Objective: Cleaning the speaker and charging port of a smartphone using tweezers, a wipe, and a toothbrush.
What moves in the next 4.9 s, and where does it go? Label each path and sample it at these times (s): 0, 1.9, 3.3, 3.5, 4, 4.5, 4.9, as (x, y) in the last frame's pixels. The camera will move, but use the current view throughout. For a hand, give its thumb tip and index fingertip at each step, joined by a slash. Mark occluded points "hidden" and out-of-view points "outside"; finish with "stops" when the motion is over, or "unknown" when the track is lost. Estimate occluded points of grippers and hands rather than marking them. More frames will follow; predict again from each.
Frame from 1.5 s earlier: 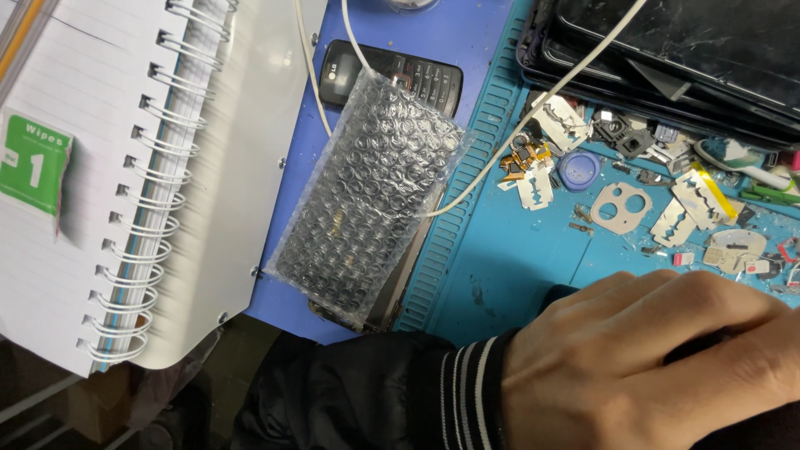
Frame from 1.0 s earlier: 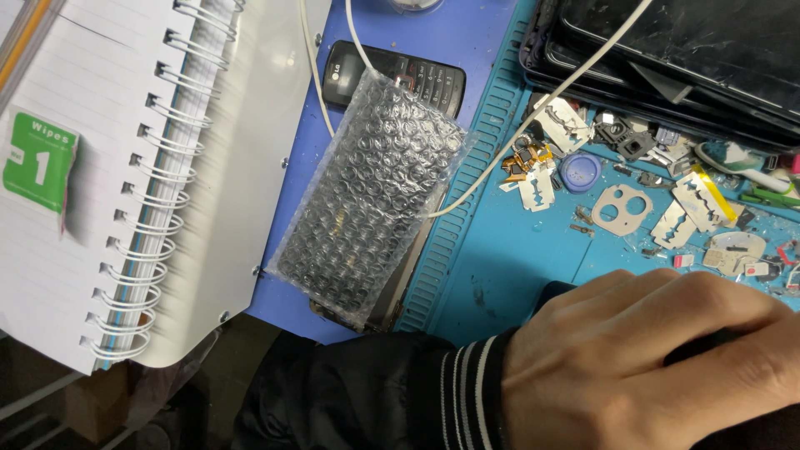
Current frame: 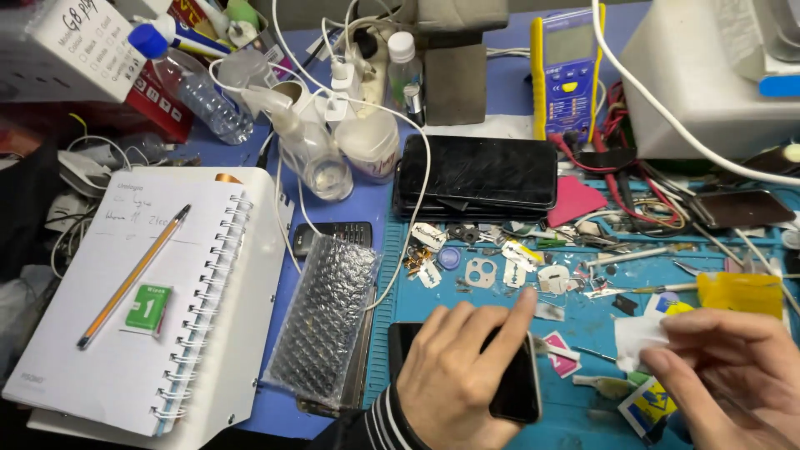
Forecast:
white smartphone with black screen: (465, 371) (448, 365) stops
small white wipe: (640, 342) (615, 284) stops
left hand: (519, 397)/(532, 289) (482, 422)/(488, 408) (481, 408)/(487, 396) (478, 408)/(485, 396) (481, 414)/(488, 403) (473, 426)/(480, 412) (471, 413)/(480, 398)
right hand: (658, 357)/(689, 323) outside (659, 283)/(661, 274) (684, 290)/(675, 278) (524, 262)/(501, 232) (527, 231)/(529, 223) (528, 236)/(526, 223)

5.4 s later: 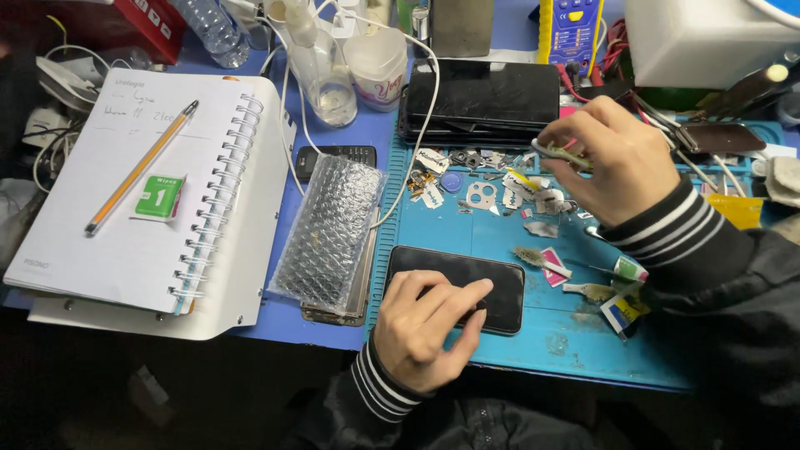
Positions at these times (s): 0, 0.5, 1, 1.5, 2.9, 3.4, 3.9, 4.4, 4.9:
short green and white toothbrush: (561, 154) (522, 252) (478, 235) (500, 273) hidden hidden (244, 43) (276, 344) (245, 385)
clear plastic spray bottle: (325, 77) (325, 77) (325, 77) (325, 77) (325, 77) (337, 96) (366, 142) (452, 400) (389, 420)
left hand: (477, 313)/(487, 282) (491, 275)/(506, 237) (480, 246)/(473, 218) (506, 292)/(496, 269) unknown
right hand: (551, 161)/(552, 136) (530, 265)/(530, 241) (612, 201)/(577, 173) (531, 299)/(515, 246) (542, 259)/(541, 236) (536, 261)/(536, 236) (503, 296)/(538, 161) (426, 381)/(376, 333) (322, 415)/(309, 418)

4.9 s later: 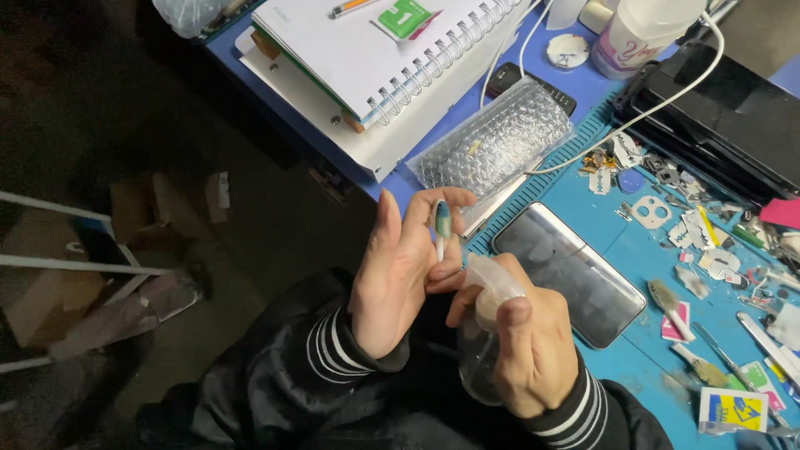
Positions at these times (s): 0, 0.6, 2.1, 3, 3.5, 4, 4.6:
white smartphone with black screen: (569, 275) (569, 275) (569, 275) (593, 284) (602, 286) (685, 298) (723, 312)
short green and white toothbrush: (441, 229) (441, 222) (687, 347) (767, 392) (762, 387) (764, 386) (793, 368)
clear plastic spray bottle: (488, 340) (530, 343) (636, 43) stops
left hand: (381, 197)/(475, 198) (385, 201)/(470, 185) (673, 326)/(663, 294) (620, 346)/(684, 291) (622, 348)/(756, 306) (688, 358)/outside (718, 335)/outside
right hand: (518, 291)/(456, 290) (598, 311)/(518, 255) (690, 362)/(692, 331) (761, 389)/(775, 370) (758, 385)/(771, 365) (745, 384)/(769, 361) (771, 380)/outside

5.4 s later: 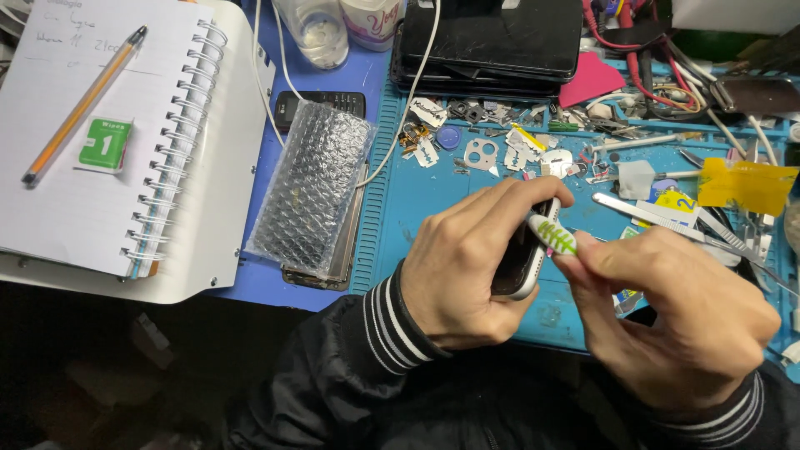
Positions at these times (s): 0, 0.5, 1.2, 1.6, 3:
short green and white toothbrush: (558, 238) (559, 235) (657, 253) (549, 269) (609, 275)
right hand: (564, 259)/(591, 252) (567, 246)/(586, 255) (640, 272)/(677, 263) (559, 278)/(576, 271) (630, 300)/(653, 278)

